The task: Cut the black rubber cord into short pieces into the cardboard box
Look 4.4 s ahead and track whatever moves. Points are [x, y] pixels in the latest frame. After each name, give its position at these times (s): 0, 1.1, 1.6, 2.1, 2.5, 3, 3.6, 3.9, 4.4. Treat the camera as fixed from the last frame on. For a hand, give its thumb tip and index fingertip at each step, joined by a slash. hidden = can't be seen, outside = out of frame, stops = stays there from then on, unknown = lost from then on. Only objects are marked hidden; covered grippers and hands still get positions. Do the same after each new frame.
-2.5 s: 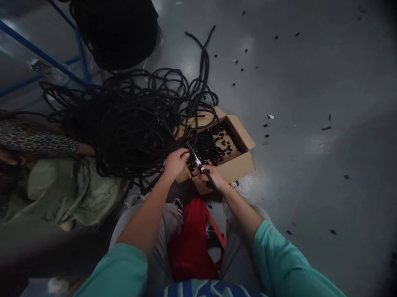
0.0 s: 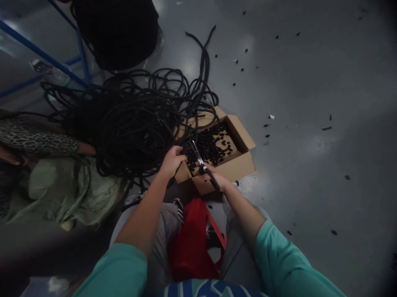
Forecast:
black-handled scissors: [201, 163] [200, 163] [195, 165] [194, 165] [195, 164] [194, 164] [193, 164] [194, 164] [197, 166]
bunch of black rubber cord strands: [171, 163] [171, 168] [169, 170] [167, 170] [167, 170] [168, 170] [166, 169] [167, 169] [170, 167]
left hand: [187, 156]/[186, 150] [189, 158]/[189, 154] [188, 159]/[188, 154] [187, 159]/[187, 156] [187, 159]/[187, 155] [187, 159]/[186, 156] [185, 159]/[185, 156] [187, 160]/[187, 157] [189, 162]/[189, 158]
right hand: [202, 178]/[196, 166] [202, 177]/[197, 168] [196, 179]/[192, 170] [195, 179]/[191, 167] [195, 179]/[191, 165] [194, 179]/[190, 166] [194, 177]/[191, 172] [196, 179]/[192, 171] [198, 180]/[195, 174]

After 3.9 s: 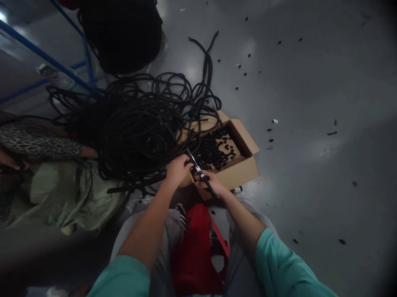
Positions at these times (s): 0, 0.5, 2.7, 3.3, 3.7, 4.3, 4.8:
bunch of black rubber cord strands: [171, 174] [174, 173] [178, 172] stops
left hand: [191, 165]/[191, 162] [192, 167]/[193, 164] [192, 161]/[194, 163] [193, 155]/[194, 160] [193, 160]/[192, 157] [195, 163]/[196, 165] [195, 164]/[193, 161]
right hand: [200, 185]/[196, 176] [203, 186]/[199, 180] [205, 186]/[202, 180] [208, 185]/[201, 172] [207, 187]/[200, 174] [206, 187]/[199, 176] [207, 183]/[202, 176]

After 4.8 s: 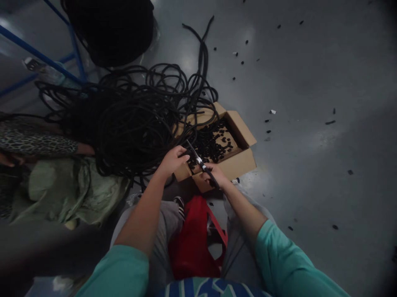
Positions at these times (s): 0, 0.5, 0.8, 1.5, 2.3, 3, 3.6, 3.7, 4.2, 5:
bunch of black rubber cord strands: [174, 167] [174, 172] [174, 175] [174, 175] [173, 176] [173, 175] [178, 177] [178, 177] [177, 177] [174, 178]

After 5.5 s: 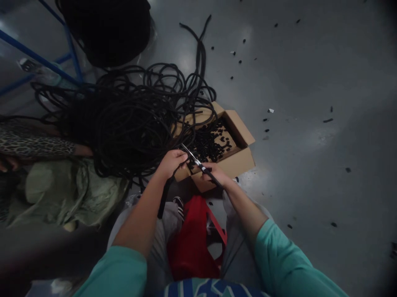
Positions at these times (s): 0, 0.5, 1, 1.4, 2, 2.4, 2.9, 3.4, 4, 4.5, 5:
bunch of black rubber cord strands: [171, 178] [173, 178] [171, 178] [176, 180] [179, 179] [176, 173] [172, 174] [172, 174] [175, 174] stops
right hand: [202, 178]/[196, 170] [202, 177]/[194, 168] [202, 176]/[195, 169] [202, 176]/[195, 166] [203, 174]/[196, 162] [205, 178]/[196, 164] [204, 179]/[195, 167] [202, 177]/[196, 170] [202, 177]/[194, 168] [202, 176]/[195, 167] [204, 176]/[197, 163]

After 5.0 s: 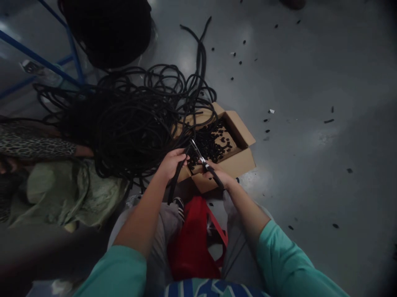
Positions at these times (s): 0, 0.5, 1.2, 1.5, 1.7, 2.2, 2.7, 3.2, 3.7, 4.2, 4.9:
black-handled scissors: [202, 160] [199, 164] [197, 163] [198, 164] [198, 165] [200, 161] [207, 157] [217, 150] [231, 152] [206, 203] outside
bunch of black rubber cord strands: [177, 173] [175, 173] [173, 175] [172, 174] [172, 173] [172, 171] [181, 159] [187, 155] [195, 165] [191, 224] outside
left hand: [189, 156]/[189, 153] [192, 160]/[191, 158] [190, 158]/[188, 156] [189, 161]/[191, 158] [189, 162]/[191, 160] [187, 157]/[189, 154] [173, 145]/[166, 144] [172, 146]/[165, 148] [173, 154]/[174, 158] [195, 242]/[195, 227] outside
right hand: [204, 176]/[197, 164] [202, 180]/[194, 166] [202, 178]/[195, 170] [201, 180]/[194, 171] [200, 180]/[195, 172] [202, 175]/[197, 167] [201, 167]/[202, 160] [207, 160]/[210, 152] [220, 161]/[223, 153] [194, 225]/[201, 202] outside

